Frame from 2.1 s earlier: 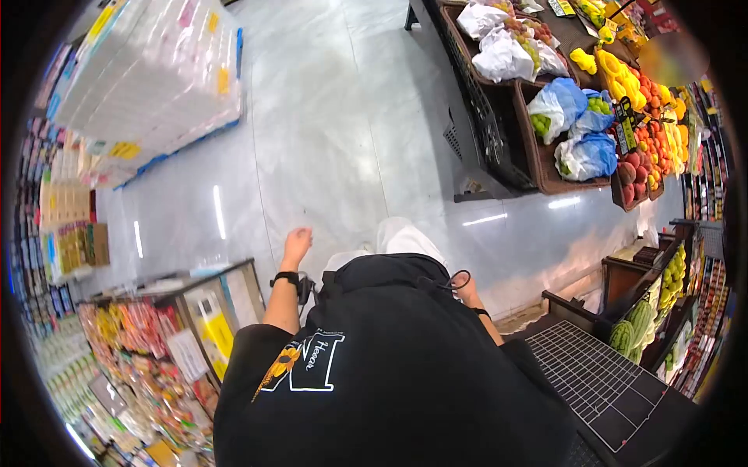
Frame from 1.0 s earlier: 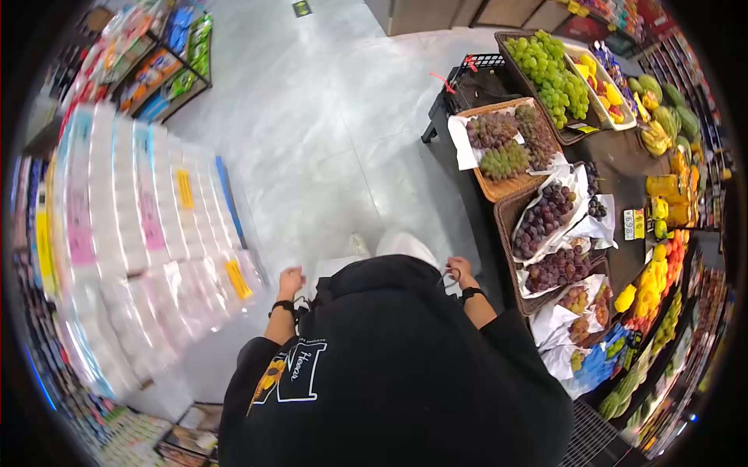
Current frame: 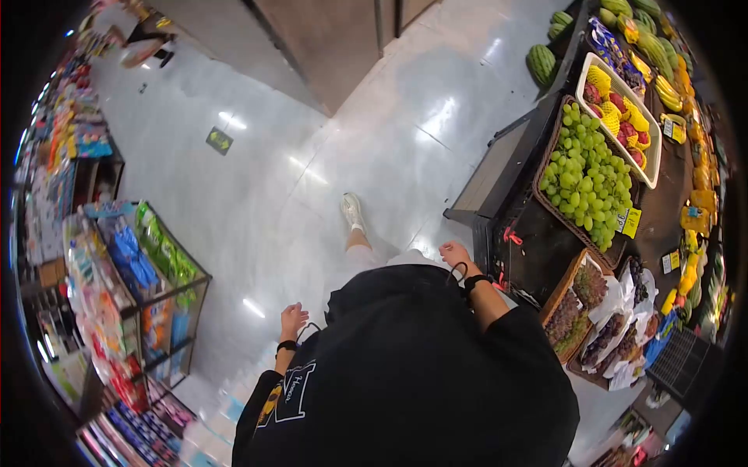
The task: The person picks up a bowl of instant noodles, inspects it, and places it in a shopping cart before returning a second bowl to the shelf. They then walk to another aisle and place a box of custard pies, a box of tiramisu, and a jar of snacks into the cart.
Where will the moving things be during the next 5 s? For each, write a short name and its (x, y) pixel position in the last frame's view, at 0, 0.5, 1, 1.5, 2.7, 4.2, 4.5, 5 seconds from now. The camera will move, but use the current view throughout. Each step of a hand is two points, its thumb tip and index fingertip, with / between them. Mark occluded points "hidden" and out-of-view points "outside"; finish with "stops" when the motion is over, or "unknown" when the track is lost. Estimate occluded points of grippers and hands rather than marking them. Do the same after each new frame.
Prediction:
left hand: (299, 301)/(301, 305) (305, 68)/(306, 74) (351, 26)/(348, 30) outside outside outside outside outside
right hand: (438, 247)/(441, 248) (414, 223)/(406, 223) (489, 84)/(486, 88) (512, 38)/(510, 42) outside outside outside outside

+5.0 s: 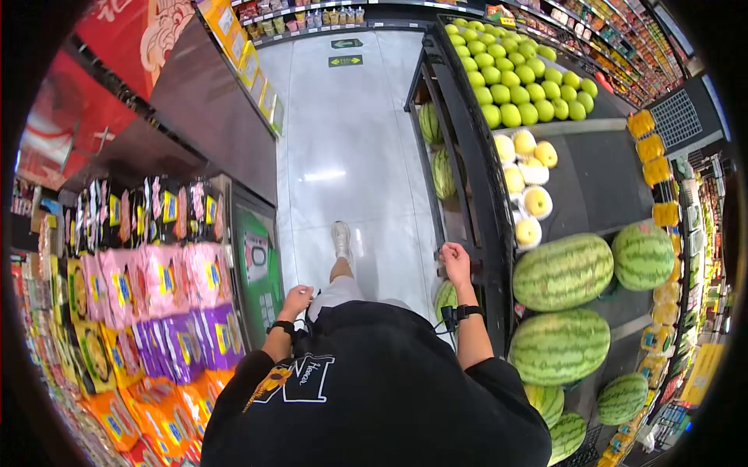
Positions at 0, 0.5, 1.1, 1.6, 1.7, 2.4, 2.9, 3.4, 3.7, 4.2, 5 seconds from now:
green snack box: hidden hidden (496, 17) (496, 17) (496, 17) (496, 17) (496, 17) (496, 17) (496, 17) (502, 20) (495, 0)
left hand: (312, 287)/(309, 290) (296, 155)/(296, 163) (315, 57)/(312, 63) (328, 29)/(326, 34) (332, 19)/(330, 24) outside outside outside outside/(501, 0) (505, 11)/(505, 13) outside
right hand: (444, 248)/(444, 247) (424, 221)/(421, 224) (418, 78)/(417, 81) (415, 66)/(416, 69) (415, 61)/(416, 65) (435, 48)/(433, 50) (474, 16)/(474, 19) (493, 13)/(493, 17) (503, 13)/(503, 17) (509, 16)/(507, 20) outside/(496, 2)

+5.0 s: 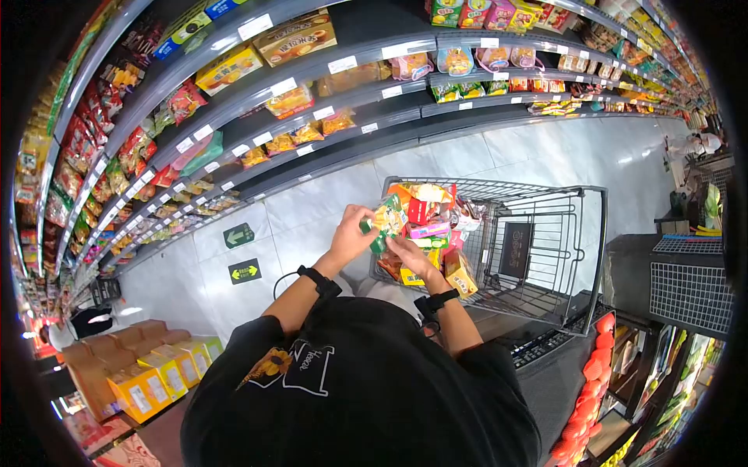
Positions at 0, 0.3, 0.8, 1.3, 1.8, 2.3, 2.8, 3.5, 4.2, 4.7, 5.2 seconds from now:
green snack box: (387, 222) (371, 217) (319, 216) (261, 203) (235, 203) (212, 208) (175, 221) (138, 243) (125, 235) (125, 233) (121, 226)
left hand: (376, 230)/(373, 212) (358, 242)/(345, 210) (295, 218)/(298, 214) (230, 206)/(238, 206) (214, 215)/(220, 214) (193, 217)/(199, 215) (157, 239)/(163, 233) (123, 263)/(123, 254) (110, 242)/(112, 241) (113, 240)/(114, 237) (111, 236)/(110, 234)
right hand: (388, 242)/(385, 243) (369, 244)/(373, 233) (304, 239)/(317, 220) (249, 222)/(255, 208) (226, 204)/(232, 204) (200, 209)/(199, 190) (158, 226)/(159, 215) (129, 249)/(129, 243) (115, 241)/(116, 235) (117, 241)/(119, 229) (119, 236)/(118, 224)

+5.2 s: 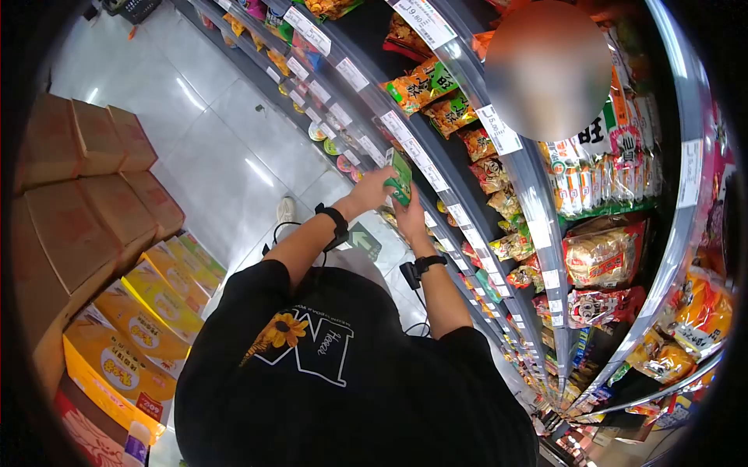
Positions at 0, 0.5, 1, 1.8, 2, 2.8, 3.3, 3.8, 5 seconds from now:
left hand: (393, 189)/(395, 177) (400, 167)/(400, 153) (398, 167)/(399, 146) (396, 217)/(394, 210) (407, 235)/(405, 227) (447, 389)/(446, 387) (442, 408)/(439, 406) (470, 404)/(467, 402) (488, 411)/(487, 408)
right hand: (393, 201)/(412, 184) (402, 181)/(410, 174) (403, 178)/(414, 169) (402, 248)/(403, 246) (409, 267)/(409, 263) (436, 411)/(437, 406) (421, 425)/(422, 420) (456, 418)/(455, 414) (474, 428)/(473, 425)

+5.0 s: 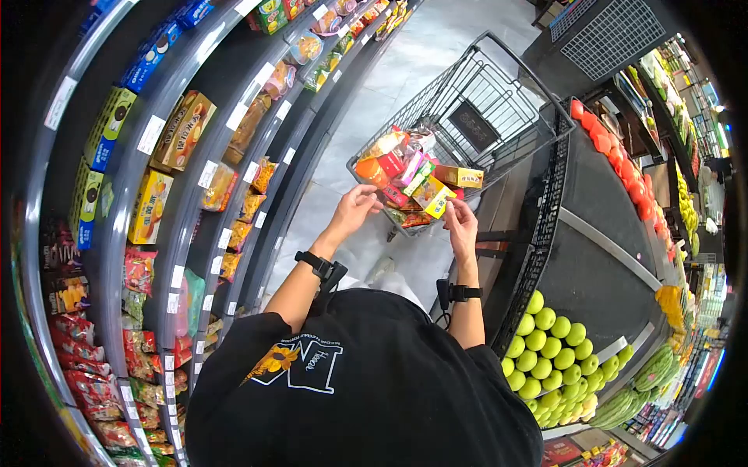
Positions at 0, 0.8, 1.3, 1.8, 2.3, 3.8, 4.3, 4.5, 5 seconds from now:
orange and yellow snack bag: (383, 145) (384, 142) (385, 150) (419, 149) (361, 198) (246, 402) (201, 409) (187, 402) (155, 384)
left hand: (374, 195)/(376, 190) (375, 146)/(368, 143) (393, 157)/(389, 153) (399, 154)/(409, 161) (356, 212)/(351, 216) (243, 430)/(249, 425) (197, 429)/(199, 425) (184, 421)/(185, 417) (152, 403)/(149, 398)
right hand: (448, 205)/(446, 200) (386, 169)/(400, 160) (407, 156)/(407, 162) (423, 155)/(421, 152) (373, 206)/(364, 200) (240, 411)/(240, 409) (190, 412)/(196, 411) (177, 407)/(184, 406) (147, 390)/(146, 383)

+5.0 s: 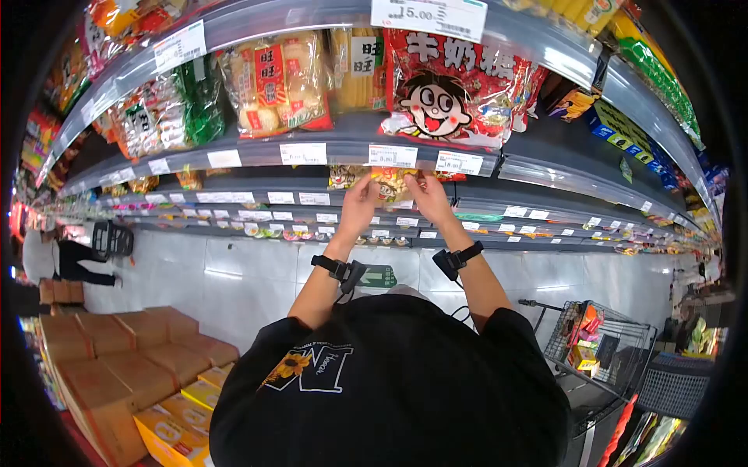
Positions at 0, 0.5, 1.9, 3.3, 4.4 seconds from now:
left hand: (380, 187)/(380, 178) (376, 179)/(372, 166) (506, 321)/(516, 320) (601, 352)/(598, 349) (600, 353)/(592, 355)
right hand: (408, 180)/(409, 173) (396, 179)/(396, 170) (544, 363)/(545, 356) (591, 374)/(588, 373) (596, 358)/(596, 358)

